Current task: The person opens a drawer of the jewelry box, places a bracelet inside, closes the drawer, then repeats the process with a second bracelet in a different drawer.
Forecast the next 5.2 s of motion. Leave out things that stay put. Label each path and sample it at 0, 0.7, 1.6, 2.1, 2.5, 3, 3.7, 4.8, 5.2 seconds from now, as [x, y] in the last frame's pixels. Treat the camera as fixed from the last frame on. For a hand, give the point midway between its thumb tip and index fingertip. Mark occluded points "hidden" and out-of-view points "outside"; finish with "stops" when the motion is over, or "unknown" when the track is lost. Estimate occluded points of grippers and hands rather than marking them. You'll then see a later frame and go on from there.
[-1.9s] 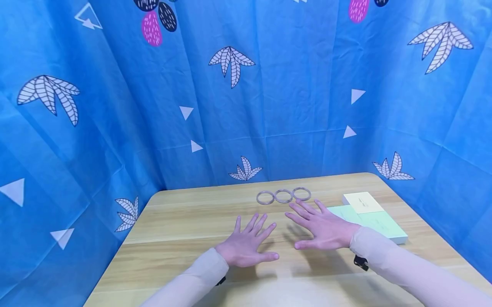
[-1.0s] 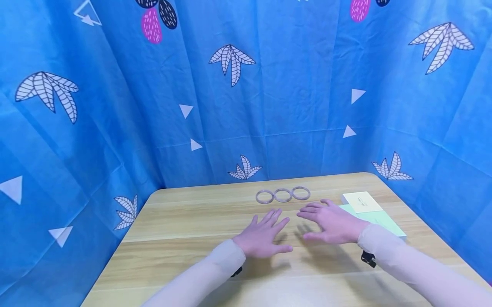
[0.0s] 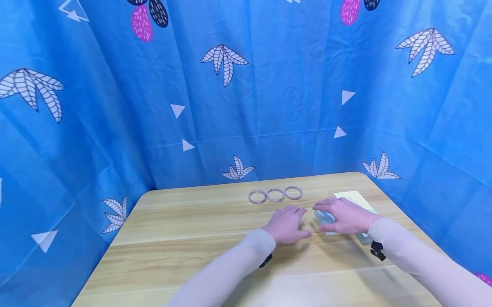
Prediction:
light blue jewelry box with drawer: [331, 219] [334, 219] [335, 217] [336, 217] [335, 218] [333, 218] [322, 217] [300, 219] [291, 219]
left hand: [307, 222] [320, 220] [325, 219] [325, 219] [325, 220] [323, 220] [312, 217] [292, 217] [282, 217]
right hand: [313, 220] [323, 217] [328, 217] [329, 217] [328, 219] [327, 218] [316, 215] [295, 216] [285, 216]

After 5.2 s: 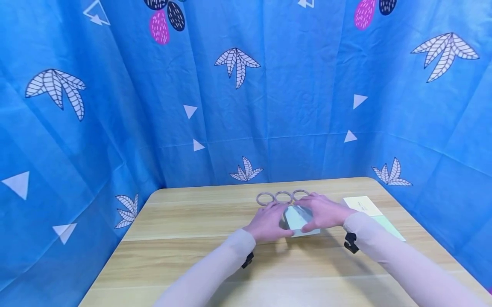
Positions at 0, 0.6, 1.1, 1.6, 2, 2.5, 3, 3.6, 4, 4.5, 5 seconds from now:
light blue jewelry box with drawer: [301, 220] [290, 222] [279, 223] [269, 224] [263, 225] [257, 226] [252, 226] [247, 226] stops
left hand: [291, 218] [280, 221] [270, 222] [258, 223] [252, 225] unknown
right hand: [294, 218] [283, 220] [271, 222] [261, 222] [255, 224] [250, 226] [244, 226] [240, 226] [238, 226] [243, 225] [249, 223]

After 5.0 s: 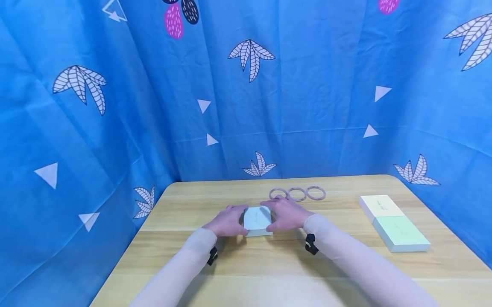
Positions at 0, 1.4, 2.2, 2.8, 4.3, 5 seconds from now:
left hand: [246, 220] [251, 207] [248, 203] stops

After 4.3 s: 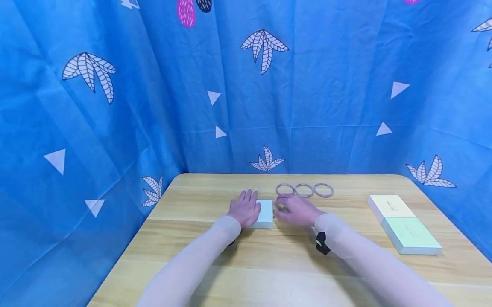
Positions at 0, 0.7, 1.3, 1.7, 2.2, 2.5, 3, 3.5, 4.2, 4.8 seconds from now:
right hand: [271, 210] [270, 216] [272, 216] [274, 216] [276, 217] [278, 217] [284, 217] [289, 217] stops

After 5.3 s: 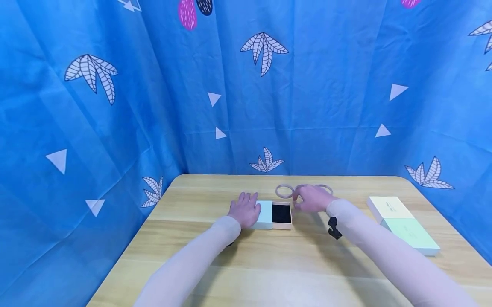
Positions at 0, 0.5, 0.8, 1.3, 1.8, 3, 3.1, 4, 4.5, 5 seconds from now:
right hand: [292, 204] [285, 198] [281, 196] [276, 196] stops

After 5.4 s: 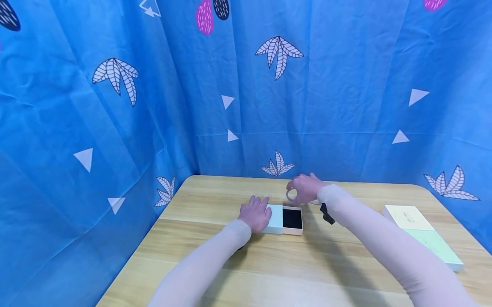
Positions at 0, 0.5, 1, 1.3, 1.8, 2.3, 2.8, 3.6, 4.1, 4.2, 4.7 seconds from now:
pale purple bracelet: [294, 194] [294, 200] [294, 206] [293, 208] [294, 213] stops
right hand: [287, 199] [288, 205] [288, 211] [287, 213] [289, 218] stops

